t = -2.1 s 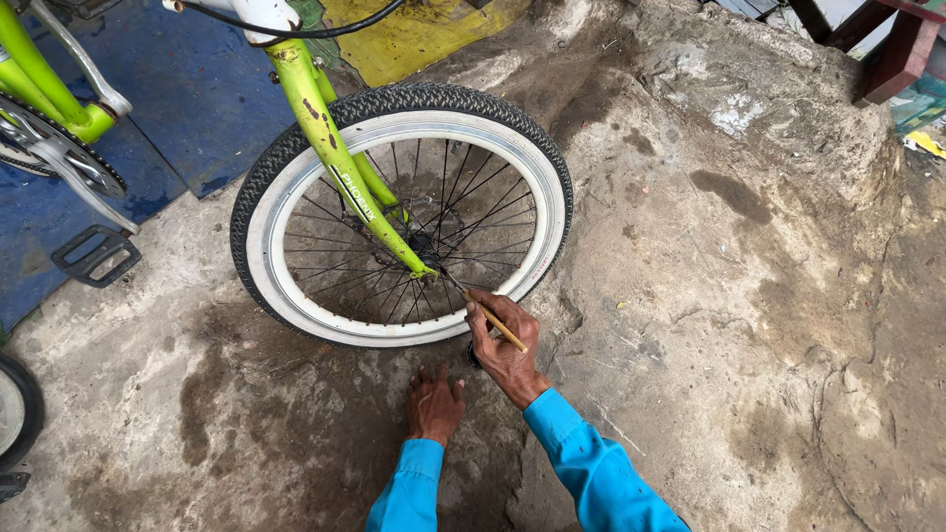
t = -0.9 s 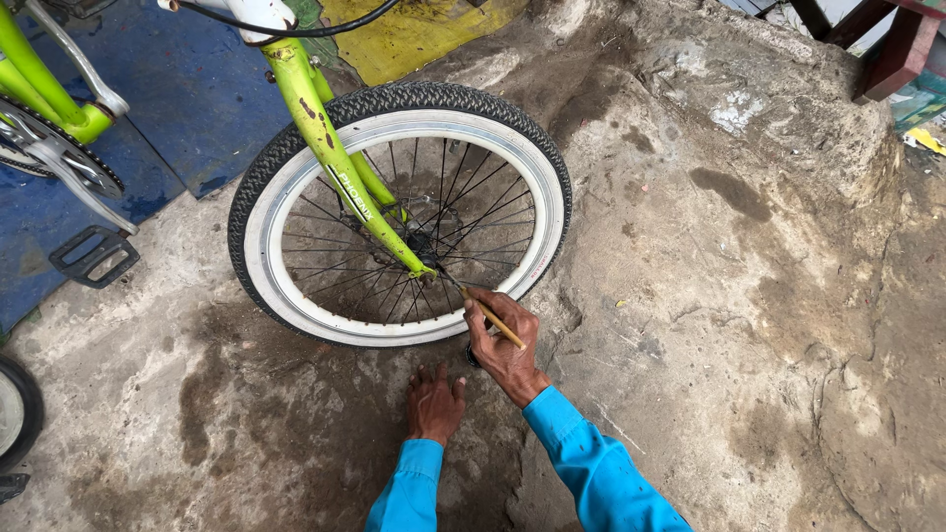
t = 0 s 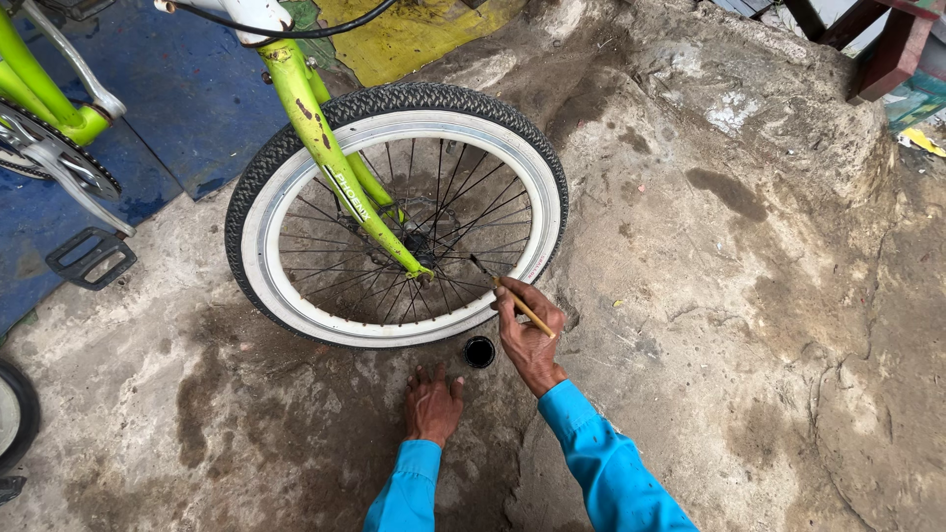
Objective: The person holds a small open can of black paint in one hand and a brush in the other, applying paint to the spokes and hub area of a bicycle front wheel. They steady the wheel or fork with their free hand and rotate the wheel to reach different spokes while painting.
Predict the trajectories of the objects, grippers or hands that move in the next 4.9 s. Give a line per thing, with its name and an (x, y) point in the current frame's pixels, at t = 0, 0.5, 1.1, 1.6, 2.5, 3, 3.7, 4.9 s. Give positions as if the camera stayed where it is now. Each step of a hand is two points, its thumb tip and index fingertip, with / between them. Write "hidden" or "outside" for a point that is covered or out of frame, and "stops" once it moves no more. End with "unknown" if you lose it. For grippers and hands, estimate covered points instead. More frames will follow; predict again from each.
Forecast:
thin wooden-handled paintbrush: (513, 296) (522, 299) (516, 297) (532, 296) (531, 300) (525, 303) (533, 304) (545, 306)
right hand: (499, 289)/(501, 278) (509, 290)/(509, 282) (504, 290)/(504, 280) (520, 285)/(518, 278) (517, 291)/(518, 282) (516, 293)/(517, 283) (524, 292)/(526, 284) (533, 291)/(536, 283)

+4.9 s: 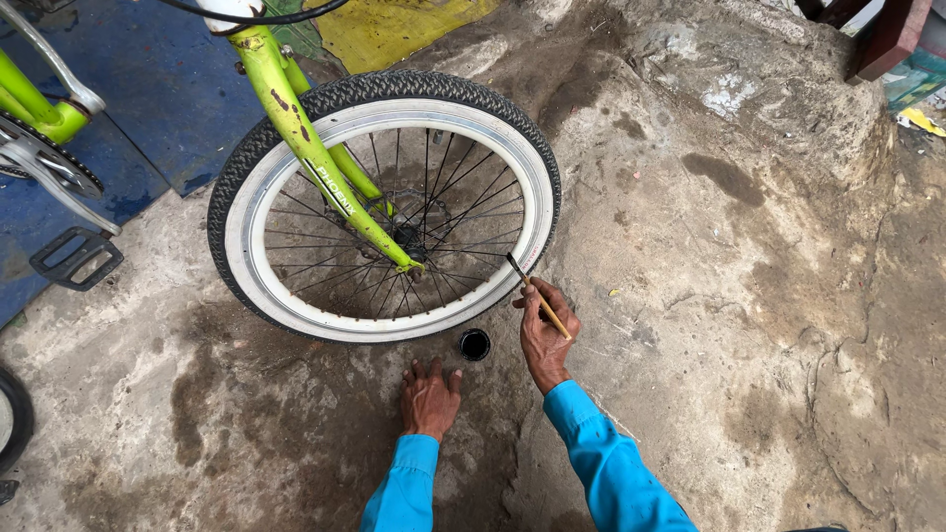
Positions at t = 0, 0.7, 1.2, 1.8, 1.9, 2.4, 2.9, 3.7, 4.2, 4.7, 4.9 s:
thin wooden-handled paintbrush: (540, 297) (510, 294) (495, 296) (496, 287) (509, 288) (542, 288) (539, 288) (538, 281) (507, 285) (520, 268) (528, 269)
right hand: (527, 282)/(530, 274) (498, 288)/(498, 276) (481, 293)/(483, 279) (486, 282)/(487, 271) (495, 282)/(496, 271) (530, 276)/(534, 265) (528, 276)/(532, 268) (528, 271)/(531, 264) (494, 279)/(497, 268) (511, 259)/(506, 254) (522, 256)/(516, 252)

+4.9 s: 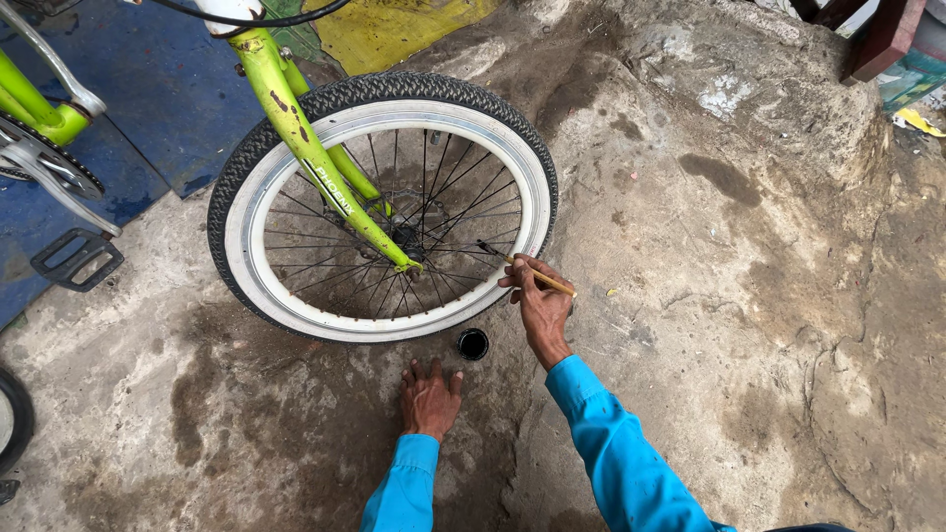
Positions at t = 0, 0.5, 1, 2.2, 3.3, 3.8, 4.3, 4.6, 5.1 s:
thin wooden-handled paintbrush: (526, 269) (519, 281) (527, 280) (477, 242) (494, 239) (502, 240) (490, 238) stops
left hand: (465, 361)/(434, 344) (466, 361)/(437, 342) (440, 409)/(418, 378) (365, 320)/(344, 291) (356, 234)/(329, 211) (362, 200)/(346, 207) stops
right hand: (519, 256)/(514, 253) (510, 270)/(512, 260) (518, 268)/(520, 261) (463, 246)/(462, 239) (483, 243)/(479, 236) (489, 242)/(487, 236) (484, 240)/(478, 235) (480, 239)/(475, 233) (488, 238)/(483, 232)

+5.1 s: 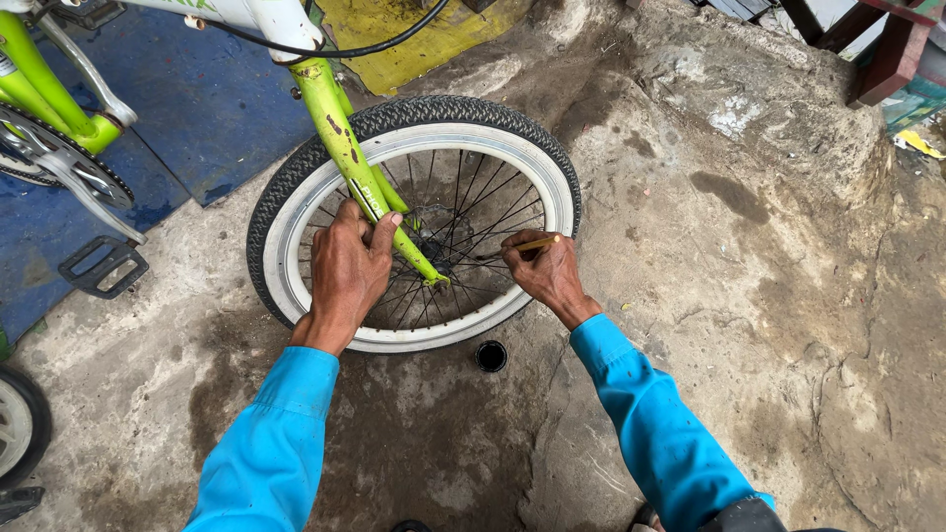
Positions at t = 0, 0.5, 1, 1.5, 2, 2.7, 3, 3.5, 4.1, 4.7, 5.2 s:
thin wooden-handled paintbrush: (514, 248) (547, 269) (547, 248) (547, 285) (527, 299) (517, 301) (530, 306) (527, 298) (516, 292) (508, 280) (515, 291)
right hand: (512, 253)/(506, 247) (535, 264)/(534, 262) (535, 249)/(534, 246) (538, 277)/(539, 273) (516, 296)/(516, 287) (506, 298)/(507, 289) (516, 300)/(518, 294) (514, 292)/(515, 285) (506, 292)/(504, 279) (500, 281)/(494, 267) (504, 288)/(500, 275)

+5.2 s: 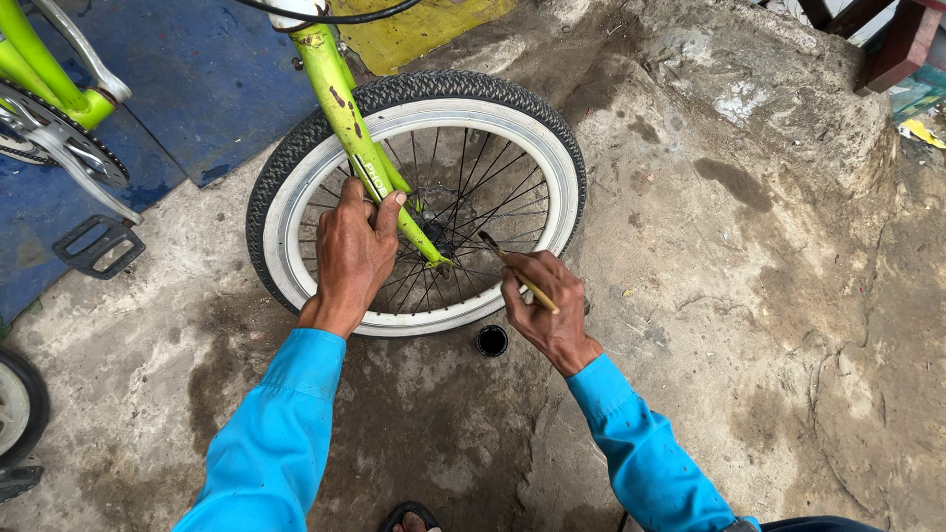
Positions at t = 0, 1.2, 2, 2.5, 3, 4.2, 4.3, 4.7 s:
thin wooden-handled paintbrush: (519, 273) (538, 283) (526, 290) (522, 297) (531, 289) (532, 257) (522, 262) (524, 262)
right hand: (508, 271)/(504, 258) (527, 281)/(529, 271) (515, 288)/(518, 278) (509, 285)/(512, 274) (518, 283)/(520, 272) (518, 250)/(519, 244) (511, 254)/(512, 249) (511, 256)/(512, 250)

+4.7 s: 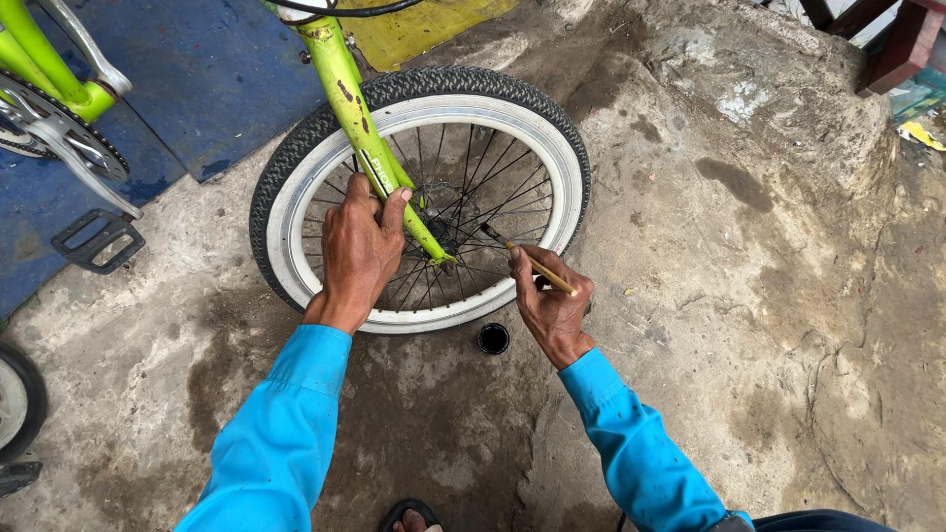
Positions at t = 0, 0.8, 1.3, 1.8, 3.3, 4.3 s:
thin wooden-handled paintbrush: (528, 260) (516, 302) stops
right hand: (515, 254)/(516, 248) (507, 292)/(509, 283) (520, 273)/(511, 272) (515, 275)/(510, 272) (501, 278)/(502, 271) (503, 276)/(503, 267)

